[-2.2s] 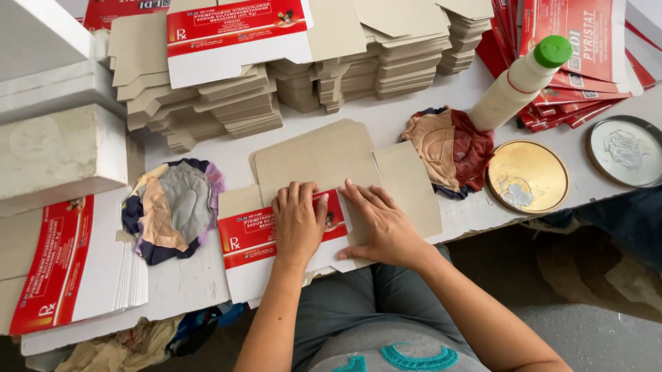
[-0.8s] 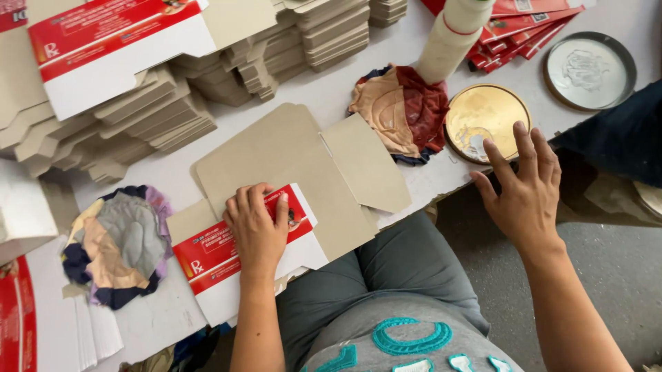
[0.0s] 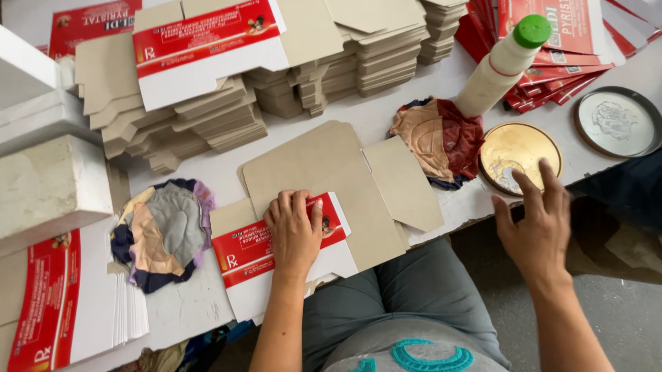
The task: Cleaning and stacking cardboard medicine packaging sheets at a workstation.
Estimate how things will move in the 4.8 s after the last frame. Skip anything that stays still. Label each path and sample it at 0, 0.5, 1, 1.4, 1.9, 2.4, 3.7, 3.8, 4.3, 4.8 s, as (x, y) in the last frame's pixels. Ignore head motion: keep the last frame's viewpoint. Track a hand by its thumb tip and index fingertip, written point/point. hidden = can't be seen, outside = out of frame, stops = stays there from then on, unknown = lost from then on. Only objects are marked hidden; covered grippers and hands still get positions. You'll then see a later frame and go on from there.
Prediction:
red and white medicine carton sheet: (321, 207) (311, 204) (308, 201) (310, 201) (309, 200) (307, 202) (307, 207) stops
left hand: (319, 201)/(309, 198) (314, 200)/(304, 194) (313, 199)/(304, 195) (311, 198)/(302, 194) (308, 196)/(302, 194) (306, 200)/(304, 196) (331, 207)/(314, 182) (340, 218)/(321, 182) (358, 242)/(322, 184) (359, 241)/(322, 183)
right hand: (493, 198)/(510, 172) (349, 212)/(326, 190) (347, 213)/(321, 194) (371, 244)/(339, 228) (376, 248)/(342, 233) (389, 210)/(394, 165) (342, 211)/(331, 177) (344, 213)/(333, 179) (297, 119)/(273, 61) (276, 62)/(236, 20)

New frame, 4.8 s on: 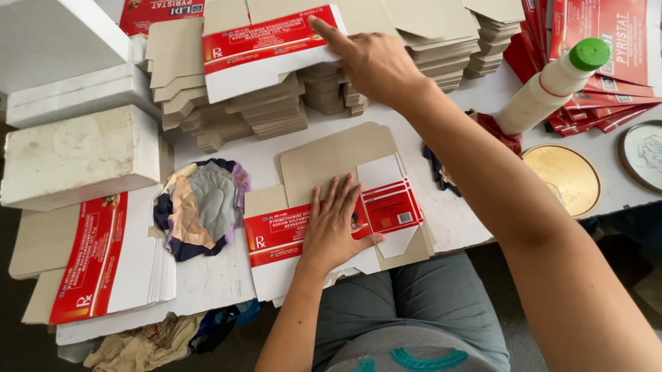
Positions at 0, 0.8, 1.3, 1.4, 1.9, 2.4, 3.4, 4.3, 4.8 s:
red and white medicine carton sheet: (316, 31) (343, 197) (348, 200) (348, 201) (345, 193) (348, 191) (347, 202) (341, 194) (332, 194)
left hand: (387, 244)/(358, 182) (230, 202)/(223, 181) (287, 207)/(276, 194) (292, 210)/(278, 194) (302, 214)/(279, 196) (299, 213)/(272, 181) (350, 189)/(339, 183) stops
right hand: (340, 58)/(312, 14) (361, 232)/(369, 177) (366, 225)/(368, 175) (366, 218)/(368, 171) (356, 245)/(366, 165) (354, 242)/(365, 166) (536, 222)/(565, 197) (378, 205)/(361, 180) (373, 205)/(350, 184)

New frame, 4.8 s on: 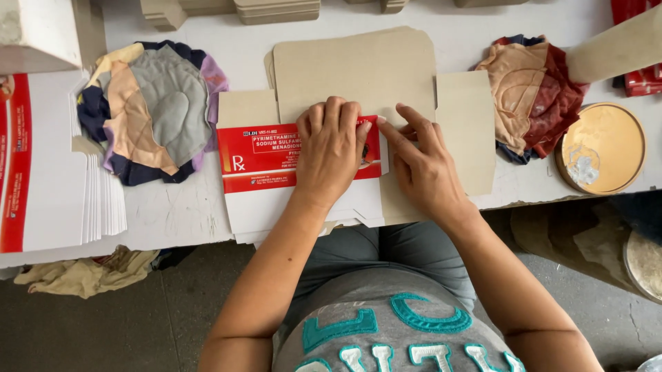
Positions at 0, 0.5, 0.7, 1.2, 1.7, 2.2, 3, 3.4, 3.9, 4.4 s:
grey, peach and navy patchwork cloth pad: (151, 112) (151, 112) (151, 112) (151, 112) (151, 112) (151, 112) (151, 112) (161, 123) (340, 155) (344, 203)
left hand: (371, 125)/(357, 117) (370, 124)/(356, 119) (369, 124)/(355, 118) (369, 124)/(355, 118) (363, 123)/(355, 118) (361, 122)/(355, 118) (365, 122)/(353, 107) (199, 103)/(187, 85) (380, 161)/(372, 117) (382, 208)/(377, 166)
right hand: (401, 152)/(380, 123) (406, 199)/(385, 173) (407, 197)/(388, 176) (400, 150)/(381, 122) (496, 155)/(526, 115) (390, 148)/(397, 104) (361, 192)/(398, 101) (400, 148)/(405, 103) (406, 157)/(418, 99) (404, 148)/(408, 100)

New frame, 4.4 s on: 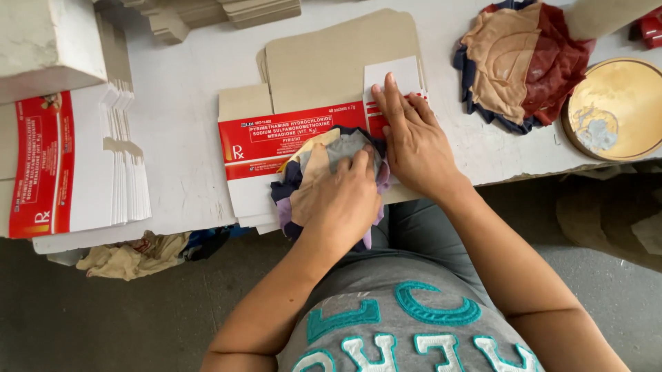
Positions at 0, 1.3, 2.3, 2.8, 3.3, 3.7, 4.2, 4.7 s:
red and white medicine carton sheet: (331, 116) (347, 136) hidden hidden hidden hidden hidden hidden
red and white medicine carton sheet: hidden outside (349, 122) (349, 120) (351, 108) (350, 110) (351, 108) (347, 118)
grey, peach and navy patchwork cloth pad: (329, 184) (169, 106) stops
left hand: (373, 190)/(365, 149) (385, 157)/(374, 105) (327, 114)/(312, 69) (215, 93)/(209, 66) (283, 131)/(261, 98) (290, 140)/(271, 101) (314, 121)/(310, 82) (354, 111)/(338, 102)
right hand: (390, 130)/(386, 81) outside (373, 169)/(377, 111) (371, 152)/(378, 101) (359, 180)/(380, 93) (359, 191)/(381, 95) (357, 188)/(380, 95) (374, 143)/(374, 95)

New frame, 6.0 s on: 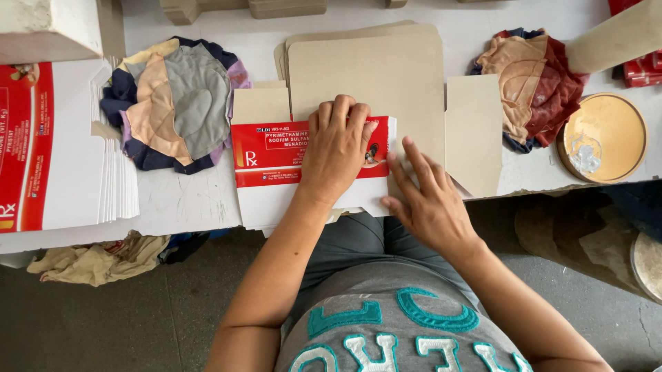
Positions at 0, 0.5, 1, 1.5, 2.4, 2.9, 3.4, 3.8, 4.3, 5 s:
red and white medicine carton sheet: (364, 132) (366, 131) (369, 128) (362, 121) (357, 126) (350, 126) hidden hidden hidden hidden
red and white medicine carton sheet: hidden hidden hidden hidden hidden outside (388, 137) (394, 144) (391, 140) (394, 132)
left hand: (376, 125)/(365, 115) (375, 122)/(364, 113) (368, 120)/(363, 112) (371, 122)/(367, 115) (397, 153)/(390, 111) (395, 152)/(387, 100) (331, 104)/(323, 66) (228, 101)/(227, 76) (314, 144)/(284, 108) (315, 143)/(285, 114)
right hand: (383, 199)/(390, 155) (387, 211)/(395, 171) (485, 164)/(516, 125) (403, 146)/(411, 99) (379, 178)/(414, 81) (444, 8)/outside (404, 174)/(429, 117) (395, 184)/(426, 117) (395, 187)/(421, 122) (391, 179)/(423, 111)

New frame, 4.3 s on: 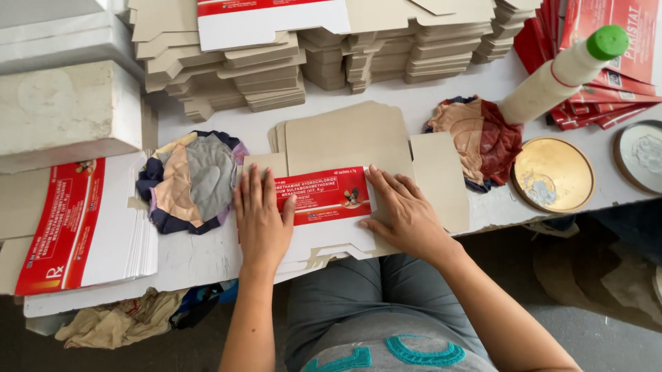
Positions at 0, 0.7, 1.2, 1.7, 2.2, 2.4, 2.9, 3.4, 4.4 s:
left hand: (291, 195)/(265, 170) (291, 194)/(266, 174) (293, 196)/(263, 173) (294, 197)/(264, 169) (303, 209)/(268, 169) (302, 212)/(268, 170) (319, 189)/(310, 159) (346, 168)/(338, 164) (357, 170)/(344, 167)
right hand: (361, 223)/(372, 167) (357, 217)/(371, 159) (355, 214)/(369, 158) (361, 206)/(374, 152) (358, 236)/(374, 154) (355, 236)/(373, 153) (355, 233)/(376, 153) (525, 207)/(562, 179) (393, 201)/(392, 170)

